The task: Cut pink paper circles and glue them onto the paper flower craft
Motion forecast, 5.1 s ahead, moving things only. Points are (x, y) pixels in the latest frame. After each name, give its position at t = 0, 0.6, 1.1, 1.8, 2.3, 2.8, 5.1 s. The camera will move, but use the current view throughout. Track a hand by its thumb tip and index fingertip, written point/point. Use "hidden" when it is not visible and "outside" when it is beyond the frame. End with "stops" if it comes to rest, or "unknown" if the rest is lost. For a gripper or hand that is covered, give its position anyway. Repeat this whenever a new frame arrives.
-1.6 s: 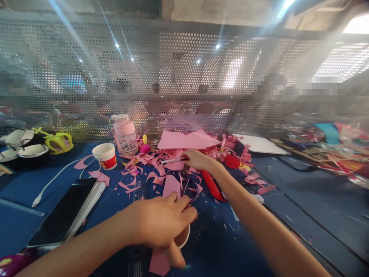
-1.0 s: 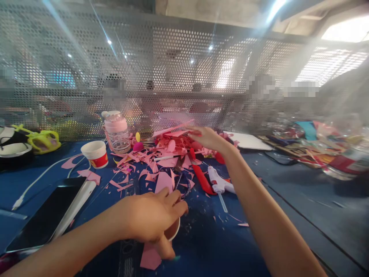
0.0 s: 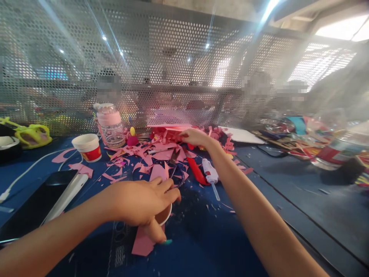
large pink paper sheet: (171, 126) (171, 130) (168, 123) (169, 131) (165, 131) (171, 128) (164, 129)
left hand: (148, 220)/(177, 198) (161, 242)/(176, 198) (164, 240)/(177, 197) (155, 230)/(176, 199) (162, 237)/(176, 198) (165, 242)/(176, 198) (165, 240)/(177, 199)
right hand: (184, 139)/(177, 137) (180, 149)/(170, 148) (180, 146)/(166, 138) (172, 160)/(164, 148) (179, 142)/(174, 141) (185, 144)/(174, 139) (177, 128)/(168, 129)

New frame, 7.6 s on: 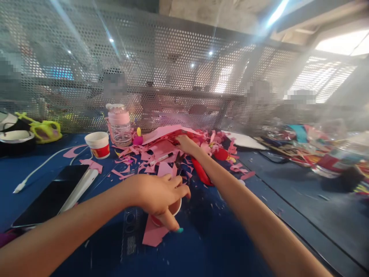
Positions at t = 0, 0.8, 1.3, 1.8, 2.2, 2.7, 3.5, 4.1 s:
long pink paper-wrapped pencil: hidden hidden (225, 142) (239, 170) (239, 204) (214, 261) (218, 261) (218, 265)

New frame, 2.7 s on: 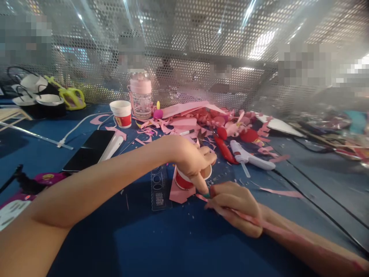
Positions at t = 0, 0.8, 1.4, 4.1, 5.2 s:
long pink paper-wrapped pencil: (262, 224) (265, 226) (266, 228) (260, 236) (252, 227)
right hand: (223, 209)/(211, 214) (219, 210)/(207, 213) (220, 210)/(208, 213) (218, 222)/(214, 219) (203, 203)/(212, 214)

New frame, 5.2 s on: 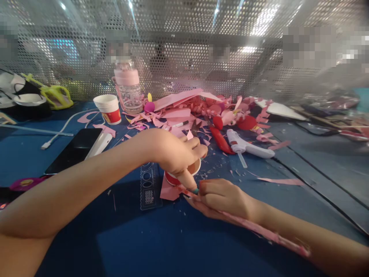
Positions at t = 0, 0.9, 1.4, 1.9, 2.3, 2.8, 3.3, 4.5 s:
long pink paper-wrapped pencil: (245, 223) (252, 204) (219, 235) (176, 243) (165, 241) (181, 244) (213, 236) (246, 155)
right hand: (193, 199)/(203, 209) (204, 194)/(216, 202) (205, 223)/(183, 215) (166, 218)/(161, 207) (160, 210)/(156, 203) (172, 225)/(168, 218) (196, 217)/(187, 217) (208, 169)/(211, 174)

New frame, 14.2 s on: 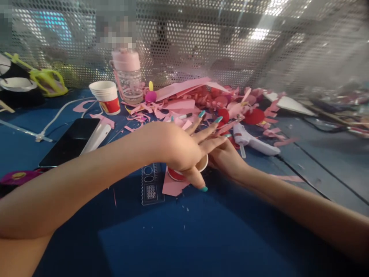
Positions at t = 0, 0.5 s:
long pink paper-wrapped pencil: (223, 130) (244, 148)
left hand: (200, 187)/(224, 137) (207, 192)/(224, 134)
right hand: (198, 142)/(201, 148) (210, 147)/(213, 157)

